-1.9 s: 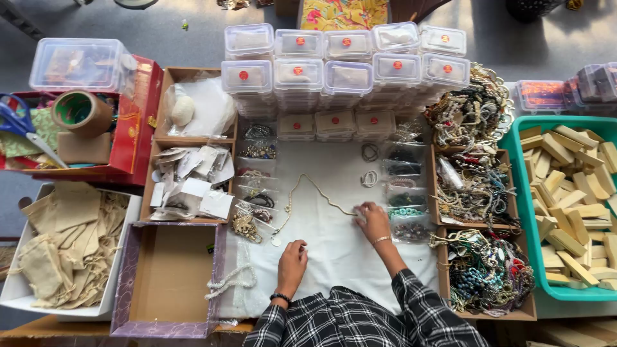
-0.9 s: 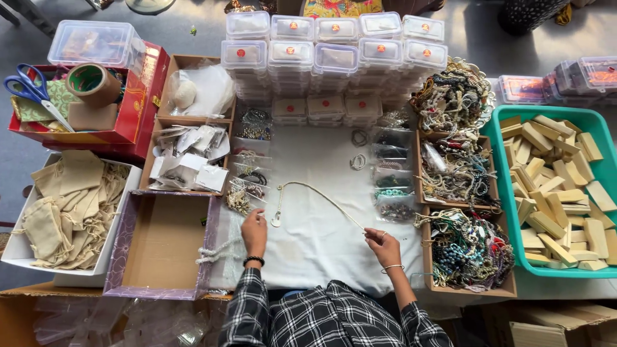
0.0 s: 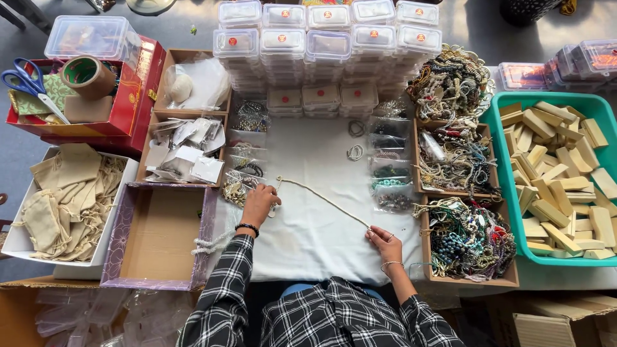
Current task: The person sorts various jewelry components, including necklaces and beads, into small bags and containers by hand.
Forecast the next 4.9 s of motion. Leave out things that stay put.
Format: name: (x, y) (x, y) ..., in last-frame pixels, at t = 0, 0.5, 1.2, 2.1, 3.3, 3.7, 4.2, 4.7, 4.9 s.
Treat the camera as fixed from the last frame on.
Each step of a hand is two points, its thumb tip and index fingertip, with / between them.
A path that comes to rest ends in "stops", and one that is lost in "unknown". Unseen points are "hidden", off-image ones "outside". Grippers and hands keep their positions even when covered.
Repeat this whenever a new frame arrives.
cream chain necklace with round pendant: (314, 193) (317, 196) (308, 200) (350, 181) (353, 183) (359, 179) (357, 185) (358, 190) (360, 191)
left hand: (274, 202)/(278, 205) (273, 204)/(273, 206) (289, 179)/(291, 178) (348, 175)/(351, 173) (349, 174)/(351, 171) (355, 175)/(357, 172) (357, 176)/(358, 175) (359, 181)/(359, 178) (359, 181)/(358, 178)
right hand: (371, 232)/(371, 226) (372, 234)/(372, 228) (371, 200)/(373, 195) (360, 174)/(358, 169) (358, 177)/(357, 173) (363, 174)/(360, 175) (364, 175)/(358, 178) (365, 177)/(358, 187) (367, 179)/(358, 192)

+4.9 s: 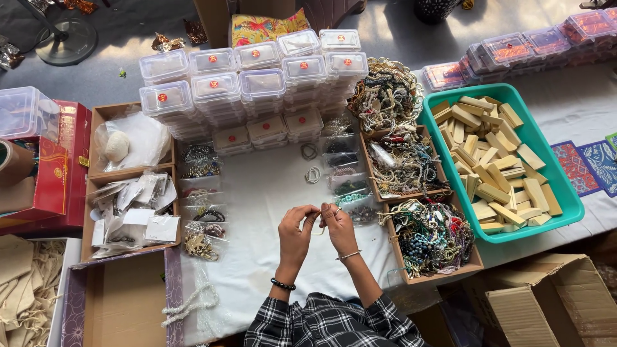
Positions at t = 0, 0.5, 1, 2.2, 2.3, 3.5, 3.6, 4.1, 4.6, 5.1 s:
cream chain necklace with round pendant: (321, 221) (321, 221) (318, 218) (305, 222) (305, 221) (307, 224) (307, 224) (308, 228) (309, 231) (302, 236)
left hand: (317, 214)/(316, 210) (321, 216)/(321, 209) (316, 214)/(318, 210) (300, 216)/(299, 206) (302, 218)/(298, 203) (302, 218)/(296, 201) (303, 219)/(298, 202) (302, 219)/(304, 218) (301, 222)/(307, 223) (297, 228)/(299, 225)
right hand: (325, 205)/(320, 219) (328, 207)/(323, 219) (324, 208)/(317, 218) (310, 213)/(307, 214) (312, 210)/(305, 217) (310, 214)/(309, 215) (311, 213)/(309, 216) (310, 215)/(309, 218) (311, 216)/(311, 216) (306, 221)/(305, 222)

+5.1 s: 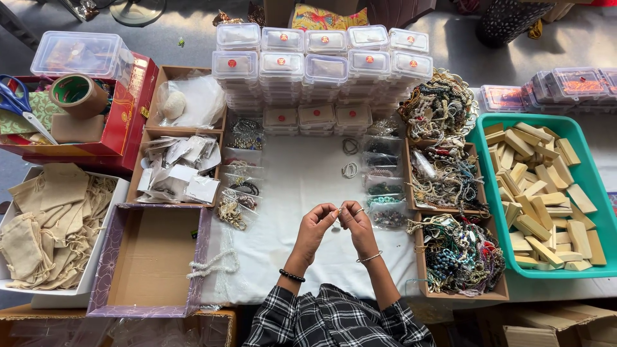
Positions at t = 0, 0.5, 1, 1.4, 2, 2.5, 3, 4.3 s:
cream chain necklace with round pendant: (337, 222) (333, 224) (331, 231) (344, 220) (357, 221) (338, 236) (328, 245) (304, 248)
left hand: (336, 213)/(337, 211) (328, 221)/(333, 221) (327, 222)/(329, 221) (341, 217)/(343, 219) (318, 223)/(327, 237) (324, 221)/(345, 218) (314, 226)/(318, 251) (283, 231)/(287, 237)
right hand: (344, 209)/(341, 210) (337, 220)/(336, 218) (334, 222)/(334, 220) (347, 216)/(345, 216) (400, 202)/(394, 206) (354, 235)/(353, 232) (348, 227)/(349, 227) (323, 239)/(324, 235)

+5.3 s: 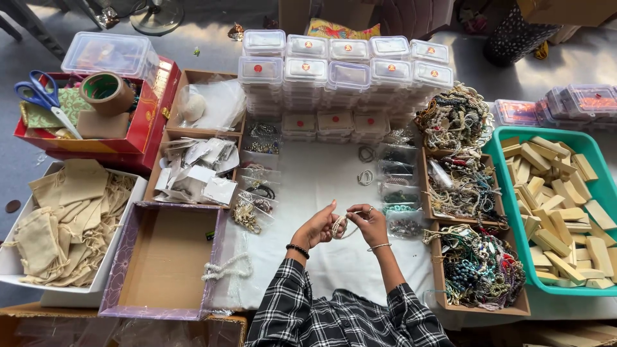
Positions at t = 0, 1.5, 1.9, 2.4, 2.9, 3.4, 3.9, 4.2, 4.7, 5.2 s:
cream chain necklace with round pendant: (341, 227) (333, 229) (332, 225) (339, 217) (342, 155) stops
translucent white bead necklace: (228, 269) (228, 269) (228, 269) (228, 269) (228, 269) (228, 269) (228, 269) (229, 247) (316, 218) (329, 208)
left hand: (333, 199)/(342, 225) (331, 211)/(342, 226) (324, 210)/(328, 226) (305, 230)/(316, 236) (299, 257)/(300, 258) (89, 229)/(45, 231) (222, 267)/(225, 262) (216, 240)/(225, 230) (302, 199)/(304, 190) (316, 216)/(318, 205)
right hand: (349, 214)/(350, 210) (339, 234)/(339, 220) (335, 234)/(337, 223) (340, 222)/(340, 212) (323, 233)/(322, 209) (322, 243)/(321, 219) (317, 254)/(309, 230) (308, 253)/(305, 227) (334, 229)/(329, 229) (352, 240)/(351, 221)

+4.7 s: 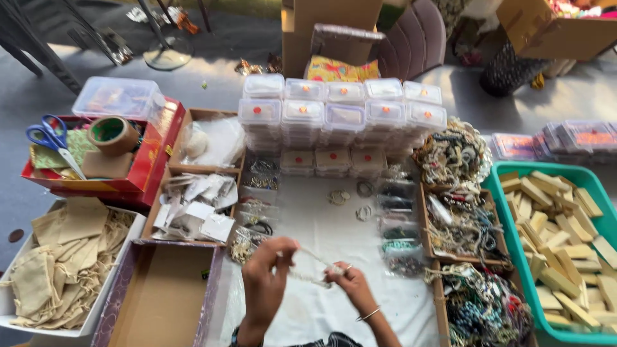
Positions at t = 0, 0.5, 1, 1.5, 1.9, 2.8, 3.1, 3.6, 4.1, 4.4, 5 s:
translucent white bead necklace: (310, 267) (327, 249) (324, 256) (324, 265) (331, 265) (339, 258) (334, 259) (336, 260) (338, 261) (339, 259) (346, 266)
left hand: (293, 253)/(295, 245) (314, 257)/(316, 246) (309, 294)/(305, 271) (299, 280)/(307, 256) (295, 232)/(302, 218) (332, 258)/(336, 251) (309, 250)/(312, 244) (297, 243)/(299, 237) (295, 244)/(295, 238) (314, 253)/(322, 240) (344, 265)/(346, 261)
right hand: (332, 274)/(327, 274) (352, 284)/(350, 263) (344, 309)/(341, 293) (335, 326)/(314, 309) (373, 335)/(368, 336) (345, 266)/(345, 254) (357, 271)/(359, 263) (375, 281)/(378, 271) (378, 284)/(383, 273) (371, 287)/(383, 274) (343, 306)/(360, 274)

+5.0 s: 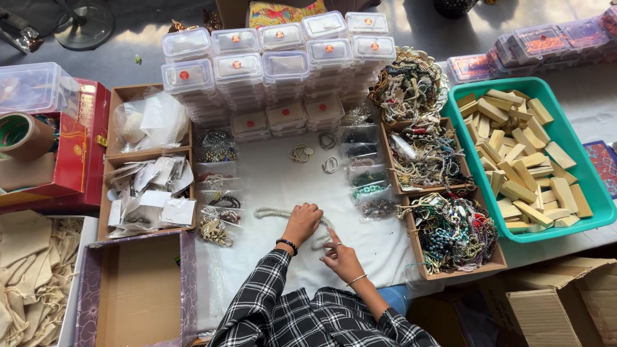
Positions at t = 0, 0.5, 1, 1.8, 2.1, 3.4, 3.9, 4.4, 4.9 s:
translucent white bead necklace: (318, 221) (307, 221) (293, 215) (305, 232) (302, 231) (302, 231) (302, 231) (302, 231) (304, 224)
beige cloth drawstring pouch: (25, 234) (25, 234) (25, 234) (25, 234) (25, 234) (22, 237) (193, 213) (249, 207) (255, 208)
left hand: (317, 221)/(319, 216) (297, 224)/(303, 201) (264, 221)/(266, 212) (297, 243)/(296, 232) (262, 230)/(260, 220) (56, 254)/(49, 238) (187, 215)/(180, 192) (274, 215)/(267, 207) (280, 219)/(272, 214)
right hand: (322, 258)/(333, 225) (320, 243)/(316, 208) (312, 228)/(310, 209) (319, 227)/(317, 220) (333, 228)/(329, 225) (337, 225)/(334, 222) (334, 229)/(330, 226) (308, 218)/(308, 208) (297, 235)/(316, 216)

